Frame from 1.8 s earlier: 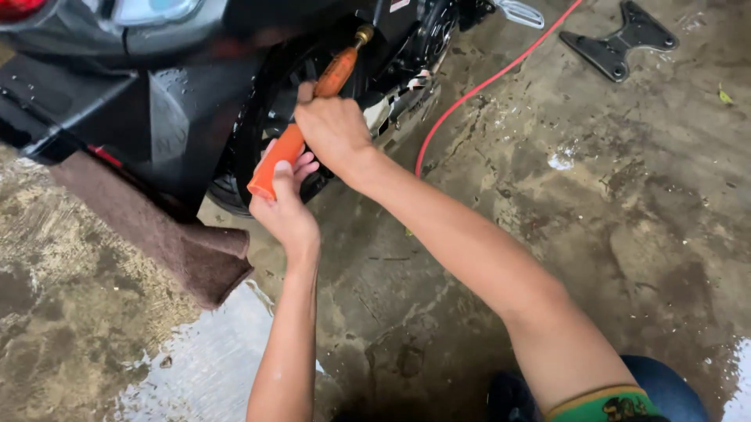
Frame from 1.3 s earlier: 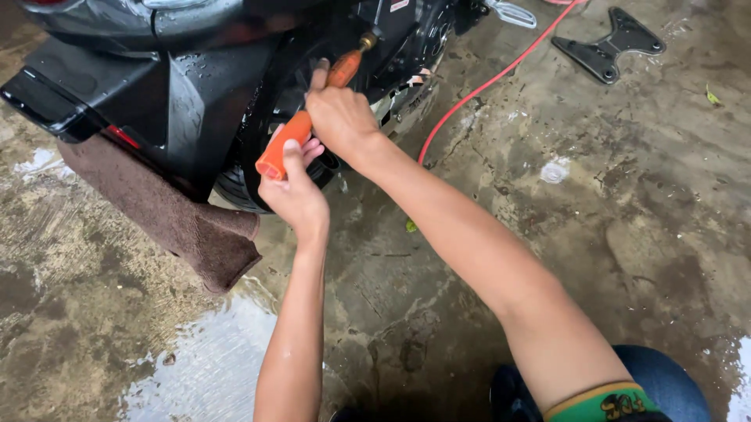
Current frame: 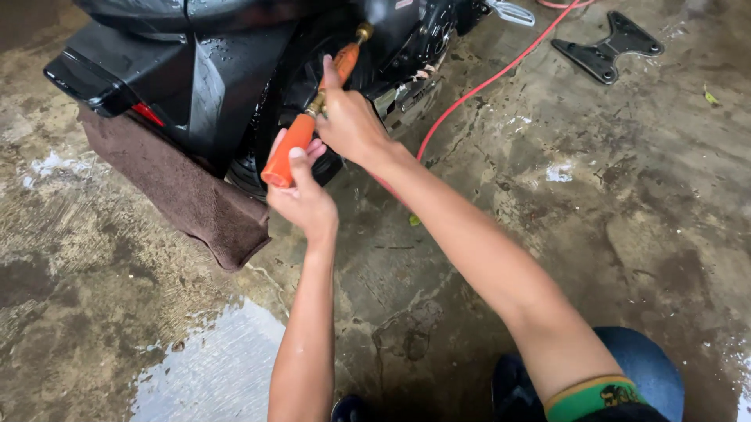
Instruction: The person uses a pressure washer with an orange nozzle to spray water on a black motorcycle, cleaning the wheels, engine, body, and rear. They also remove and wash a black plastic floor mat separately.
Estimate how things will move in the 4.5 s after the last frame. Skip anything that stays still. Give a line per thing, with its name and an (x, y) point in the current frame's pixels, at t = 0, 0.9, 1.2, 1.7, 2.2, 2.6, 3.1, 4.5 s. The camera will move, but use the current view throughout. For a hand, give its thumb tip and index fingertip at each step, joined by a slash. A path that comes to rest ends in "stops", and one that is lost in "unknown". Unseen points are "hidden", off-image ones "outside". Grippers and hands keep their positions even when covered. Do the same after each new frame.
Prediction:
orange spray nozzle wand: (315, 108) (291, 183) (305, 177) (309, 168) (308, 177) (319, 186) (394, 192) outside
red hose: (452, 109) (397, 170) (410, 160) (414, 150) (418, 153) (417, 154) (418, 139) outside
left hand: (294, 154)/(285, 135) (272, 232)/(274, 222) (278, 215)/(291, 212) (280, 202)/(293, 198) (284, 211)/(294, 208) (295, 208)/(304, 208) (415, 203)/(385, 182) outside
right hand: (325, 121)/(336, 62) (299, 201)/(290, 168) (316, 187)/(305, 162) (322, 176)/(311, 151) (320, 183)/(309, 158) (329, 191)/(324, 163) (393, 170)/(388, 177) outside

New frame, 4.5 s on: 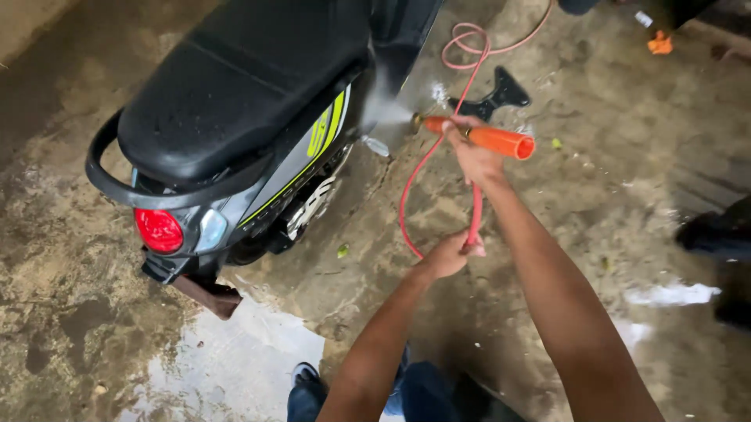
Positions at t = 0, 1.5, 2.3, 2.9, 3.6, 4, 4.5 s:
orange spray nozzle wand: (472, 134) outside outside outside outside outside outside
red hose: (405, 199) (560, 28) outside outside outside (508, 1) (470, 23)
left hand: (477, 251)/(480, 246) (695, 40)/(688, 29) outside outside outside (563, 6)/(553, 17) (526, 34)/(519, 41)
right hand: (448, 127)/(452, 122) outside outside outside outside outside outside

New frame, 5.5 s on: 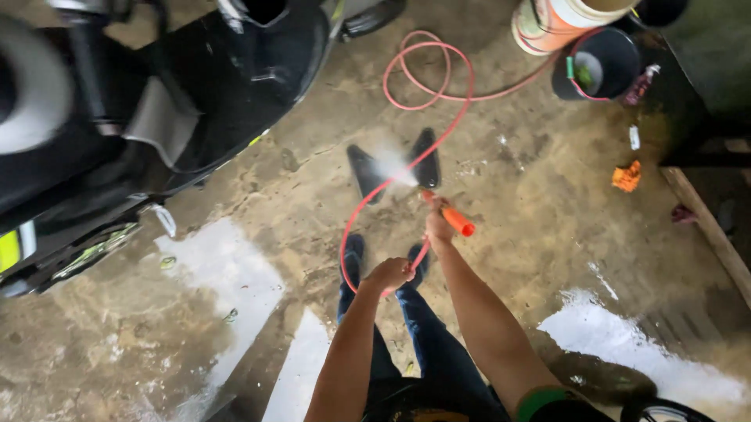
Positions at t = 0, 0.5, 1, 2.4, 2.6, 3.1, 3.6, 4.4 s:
orange spray nozzle wand: (446, 210) (477, 199) (434, 147) (453, 151) (460, 148) (455, 166) (422, 159) (408, 144)
red hose: (370, 197) (422, 166) (437, 128) (402, 168) (408, 167) (428, 153) (427, 141) (434, 128)
black and silver floor mat: (393, 170) (393, 170) (393, 168) (373, 124) (373, 121) (382, 139) (387, 150) (387, 150)
left hand: (412, 276)/(410, 277) (445, 245)/(442, 247) (378, 179)/(374, 178) (362, 115)/(361, 109) (368, 109)/(367, 103) (384, 173)/(382, 169) (393, 167)/(401, 163) (424, 185)/(429, 177)
right hand: (437, 200)/(434, 200) (466, 187)/(469, 191) (423, 151)/(421, 148) (440, 152)/(438, 146) (448, 149)/(447, 142) (444, 171)/(441, 165) (413, 160)/(414, 156) (400, 143)/(400, 140)

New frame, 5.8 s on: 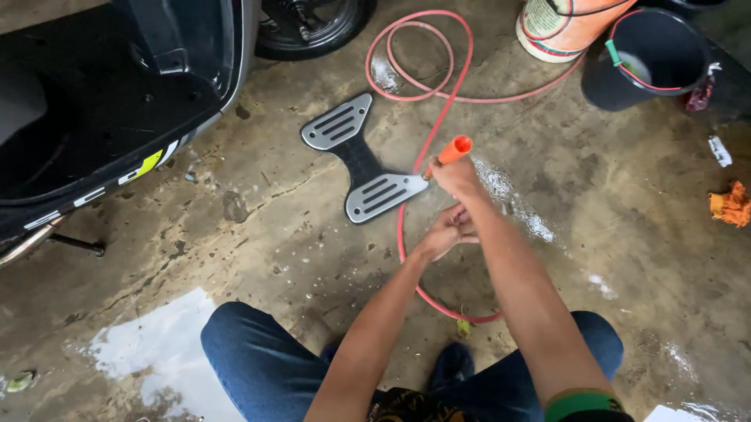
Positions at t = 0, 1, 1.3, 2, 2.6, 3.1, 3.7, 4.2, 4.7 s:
orange spray nozzle wand: (445, 157) (408, 128) (406, 136) (427, 168) (421, 137) (411, 134) (449, 155) (436, 144) (420, 157)
red hose: (432, 135) (448, 103) (450, 102) (437, 131) (449, 108) (454, 97) (442, 131) (449, 111) (452, 108)
left hand: (473, 230)/(480, 200) (436, 201)/(440, 179) (442, 206)/(446, 185) (463, 226)/(473, 208) (446, 204)/(452, 189) (439, 202)/(443, 187) (462, 236)/(479, 202) (504, 196)/(518, 173) (441, 187)/(455, 179)
right hand: (428, 164)/(432, 169) (391, 121)/(390, 122) (391, 135)/(393, 141) (417, 170)/(415, 171) (404, 133)/(405, 133) (392, 133)/(394, 134) (432, 161)/(440, 164) (442, 143)/(446, 148) (426, 160)/(427, 164)

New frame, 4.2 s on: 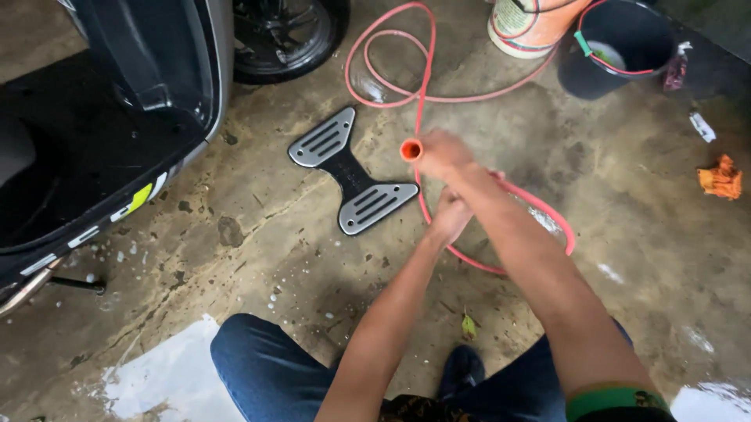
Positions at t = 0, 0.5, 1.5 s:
orange spray nozzle wand: (413, 150) (399, 165) (387, 194)
red hose: (420, 117) (424, 114) (424, 133)
left hand: (483, 195)/(494, 171) (422, 192)/(435, 183) (372, 207)/(384, 202)
right hand: (417, 149)/(423, 153) (404, 167)/(407, 171) (375, 206)/(370, 203)

